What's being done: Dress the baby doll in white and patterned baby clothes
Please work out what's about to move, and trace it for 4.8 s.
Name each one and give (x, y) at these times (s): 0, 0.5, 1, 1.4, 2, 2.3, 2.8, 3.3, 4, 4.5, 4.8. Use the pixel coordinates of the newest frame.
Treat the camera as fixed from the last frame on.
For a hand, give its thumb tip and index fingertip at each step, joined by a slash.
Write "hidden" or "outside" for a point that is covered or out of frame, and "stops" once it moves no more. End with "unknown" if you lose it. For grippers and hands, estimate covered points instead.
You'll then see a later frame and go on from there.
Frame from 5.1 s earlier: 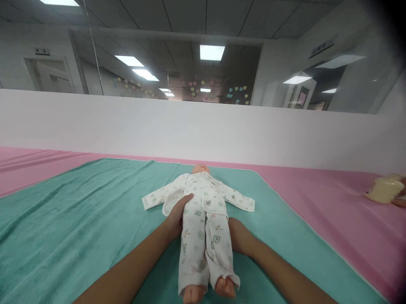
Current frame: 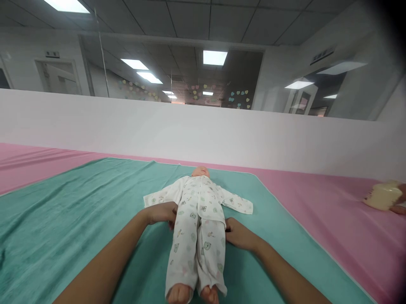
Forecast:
white patterned baby shirt: (200, 189) (198, 192) (198, 192) (200, 194) (197, 193) (192, 194) (192, 195) (193, 193) (196, 195) stops
white patterned baby pants: (199, 241) (196, 252) stops
left hand: (182, 221)/(180, 224) (169, 191)/(162, 198) (173, 191)/(165, 198) (193, 202)/(192, 195) (201, 215)/(204, 220) (201, 217)/(201, 222) (196, 226)/(205, 223) (197, 212)/(203, 211) (203, 219)/(212, 221) (204, 215)/(211, 215) (190, 195)/(195, 195)
right hand: (221, 238)/(224, 245) (226, 233)/(224, 240) (225, 223)/(221, 230) (223, 208)/(220, 201) (206, 195)/(204, 197) (192, 176)/(195, 178) (196, 178)/(198, 180) (200, 175)/(201, 175) (205, 174)/(207, 175) (209, 173)/(208, 178) (203, 177)/(204, 179)

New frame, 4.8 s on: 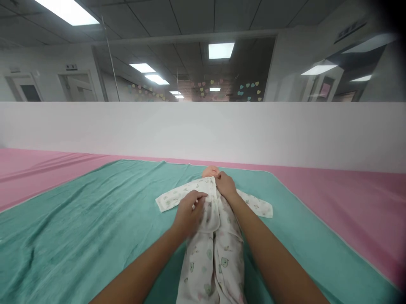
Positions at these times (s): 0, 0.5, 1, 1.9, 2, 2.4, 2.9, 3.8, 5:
left hand: (202, 200)/(207, 198) (206, 179)/(206, 177) (207, 176)/(207, 177) (209, 180)/(210, 181) (207, 179)/(209, 179) (209, 179)/(210, 179) (210, 179)/(211, 180) (207, 180)/(208, 176) (207, 186)/(211, 186)
right hand: (214, 178)/(216, 180) (214, 180)/(215, 182) (216, 175)/(216, 177) (215, 184)/(218, 187) (216, 181)/(218, 185) (219, 179)/(216, 182) (215, 179)/(211, 179) (215, 179)/(210, 183) (213, 193)/(215, 191)

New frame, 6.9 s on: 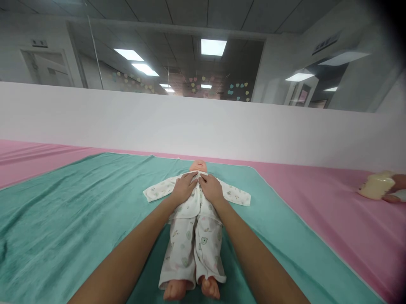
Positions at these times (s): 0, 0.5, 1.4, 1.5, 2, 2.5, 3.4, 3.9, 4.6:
left hand: (197, 179)/(199, 173) (196, 181)/(199, 180) (194, 179)/(196, 179) (194, 179)/(196, 180) stops
right hand: (202, 178)/(200, 182) (203, 178)/(205, 183) (200, 182)/(201, 182) (199, 183)/(200, 182) (201, 179)/(201, 180) (200, 182)/(199, 181) stops

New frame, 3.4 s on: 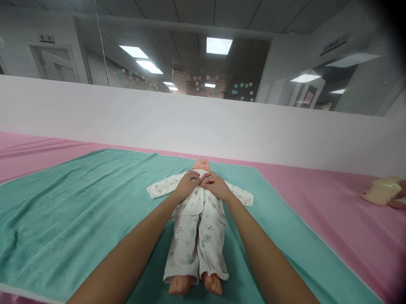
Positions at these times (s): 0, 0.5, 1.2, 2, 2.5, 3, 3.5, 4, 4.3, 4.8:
left hand: (202, 178)/(201, 183) (199, 180)/(198, 184) (199, 179)/(199, 181) (196, 178)/(202, 177) (195, 178)/(204, 176) (193, 182)/(200, 185) (196, 190)/(203, 191) (200, 193)/(203, 193) (200, 193)/(204, 193) (200, 193)/(206, 192)
right hand: (202, 184)/(201, 187) (204, 183)/(202, 184) (204, 183)/(203, 184) (205, 180)/(204, 178) (206, 179)/(208, 180) (202, 189)/(204, 180) (208, 196)/(207, 190) (210, 191)/(209, 186) (212, 190)/(209, 189) (205, 192)/(209, 195)

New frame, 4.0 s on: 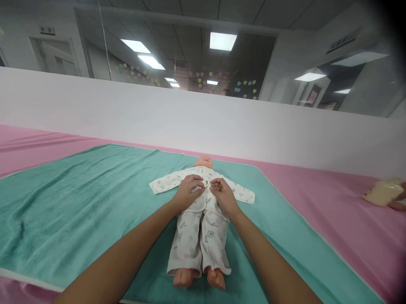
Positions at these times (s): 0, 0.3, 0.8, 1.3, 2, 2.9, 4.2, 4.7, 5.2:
left hand: (203, 189)/(206, 190) (203, 189)/(207, 190) (202, 189)/(208, 188) (204, 189)/(206, 191) (204, 184)/(205, 182) (203, 185)/(205, 183) (202, 188)/(204, 181) (200, 189)/(202, 183) (204, 187)/(204, 186)
right hand: (212, 187)/(212, 183) (215, 186)/(211, 185) (208, 188)/(211, 192) (211, 189)/(210, 188) (209, 187)/(208, 187) (208, 187)/(207, 186) (204, 194)/(201, 185) (209, 189)/(207, 186) (209, 187)/(210, 184)

